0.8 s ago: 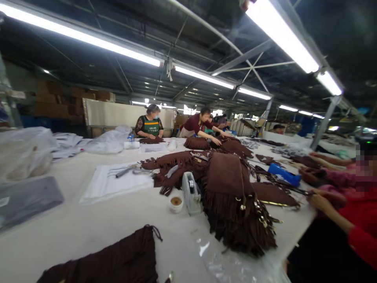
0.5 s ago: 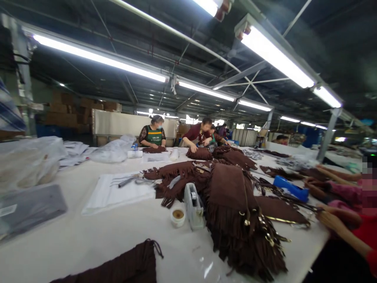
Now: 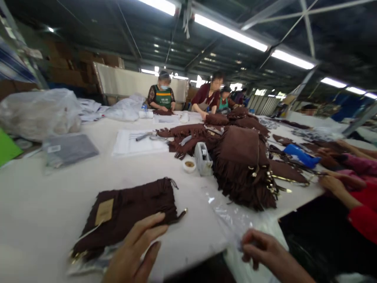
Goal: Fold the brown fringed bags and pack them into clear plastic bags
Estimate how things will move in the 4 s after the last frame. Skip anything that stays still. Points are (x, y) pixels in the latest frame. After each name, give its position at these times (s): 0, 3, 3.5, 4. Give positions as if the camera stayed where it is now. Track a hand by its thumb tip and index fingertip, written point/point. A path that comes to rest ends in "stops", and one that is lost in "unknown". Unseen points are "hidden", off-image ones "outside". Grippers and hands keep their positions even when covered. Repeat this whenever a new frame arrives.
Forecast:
clear plastic bag with printed text: (140, 142) (126, 136) (125, 142) (122, 142)
right hand: (237, 246)/(239, 249) (139, 148)/(141, 147) (136, 159)/(134, 162) (135, 160)/(135, 158)

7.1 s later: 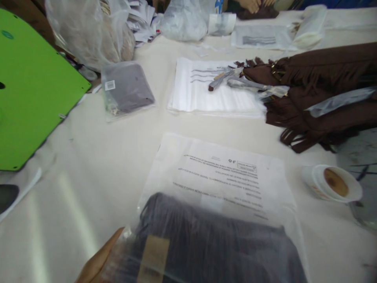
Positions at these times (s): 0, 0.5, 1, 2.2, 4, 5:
brown fringed bag: hidden hidden (219, 250) (195, 195) (205, 191) (186, 188)
clear plastic bag with printed text: hidden hidden (222, 231) (195, 204) (205, 223) (201, 199)

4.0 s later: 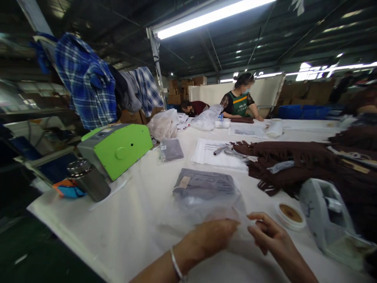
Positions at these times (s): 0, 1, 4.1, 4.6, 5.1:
clear plastic bag with printed text: (205, 206) (204, 195) (202, 195) (197, 203) (201, 205)
left hand: (230, 235)/(237, 234) (192, 189)/(192, 191) (196, 192)/(201, 185) (206, 221)/(202, 223) (203, 225)/(200, 228)
right hand: (250, 224)/(251, 222) (206, 210)/(206, 209) (198, 206)/(193, 197) unknown

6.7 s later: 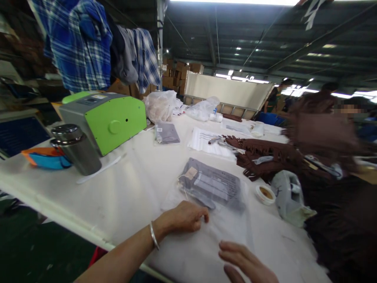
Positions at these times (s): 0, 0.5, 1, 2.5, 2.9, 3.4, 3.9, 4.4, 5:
clear plastic bag with printed text: (210, 200) (208, 196) (211, 200) (206, 198) (212, 199) (211, 199) (215, 201) stops
left hand: (197, 223)/(208, 222) (197, 232)/(202, 231) (179, 194)/(183, 193) (195, 214)/(202, 214) (198, 204)/(201, 200) (184, 175)/(183, 176) (181, 173)/(181, 175) (202, 228)/(202, 216) (188, 207)/(192, 209)
right hand: (225, 265)/(214, 250) (204, 212)/(200, 203) (201, 225)/(200, 207) (226, 194)/(226, 184) (212, 223)/(205, 215) (218, 226)/(206, 211) (216, 224)/(205, 216) (214, 226)/(205, 221) (259, 239)/(253, 234)

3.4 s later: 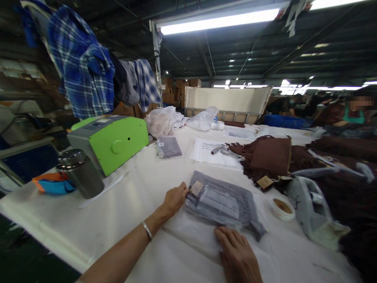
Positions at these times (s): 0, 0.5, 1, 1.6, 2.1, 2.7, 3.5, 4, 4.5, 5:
brown fringed bag: (223, 203) (223, 203) (223, 203) (223, 203) (223, 203) (227, 210) (222, 209) (219, 209) (224, 212) (223, 211)
clear plastic bag with printed text: (219, 216) (224, 219) (225, 222) (227, 220) (224, 214) (226, 215) (218, 210) (217, 211) (222, 215) (221, 217)
piece of clear tape: hidden hidden hidden hidden hidden hidden hidden (337, 237) (238, 221) hidden
left hand: (188, 190)/(187, 191) (185, 188)/(185, 190) (211, 253)/(210, 238) (194, 227)/(198, 230) (180, 192)/(180, 199) (209, 217)/(212, 208) (229, 249)/(241, 224) (231, 254)/(240, 225) (242, 262)/(243, 228) (244, 262)/(243, 232)
right hand: (231, 251)/(215, 232) (228, 248)/(214, 239) (225, 251)/(214, 245) (282, 268)/(275, 261) (274, 232)/(272, 239) (264, 232)/(267, 240) (333, 201)/(334, 205) (340, 238)/(354, 245) (244, 219)/(240, 219) (250, 193)/(244, 185)

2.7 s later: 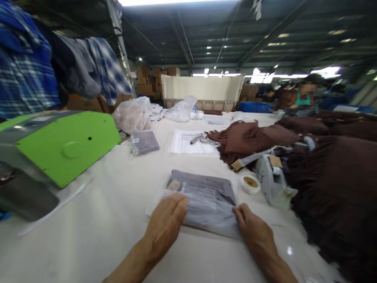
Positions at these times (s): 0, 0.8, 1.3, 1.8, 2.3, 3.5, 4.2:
clear plastic bag with printed text: (200, 204) (193, 201) (193, 202) (197, 205) (196, 207) (193, 205) (193, 208)
piece of clear tape: hidden hidden (287, 201) (211, 208) hidden hidden hidden
piece of clear tape: hidden hidden hidden hidden hidden (286, 201) (168, 196)
left hand: (182, 211)/(186, 201) (205, 235)/(213, 210) (206, 239)/(213, 211) (215, 245)/(215, 213) (216, 245)/(215, 217) (207, 239)/(216, 216) (215, 243)/(213, 216)
right hand: (234, 211)/(237, 217) (284, 173)/(285, 176) (288, 202)/(297, 204) (216, 204)/(213, 205) (222, 179)/(216, 172) (289, 204)/(299, 204) (177, 200)/(172, 199)

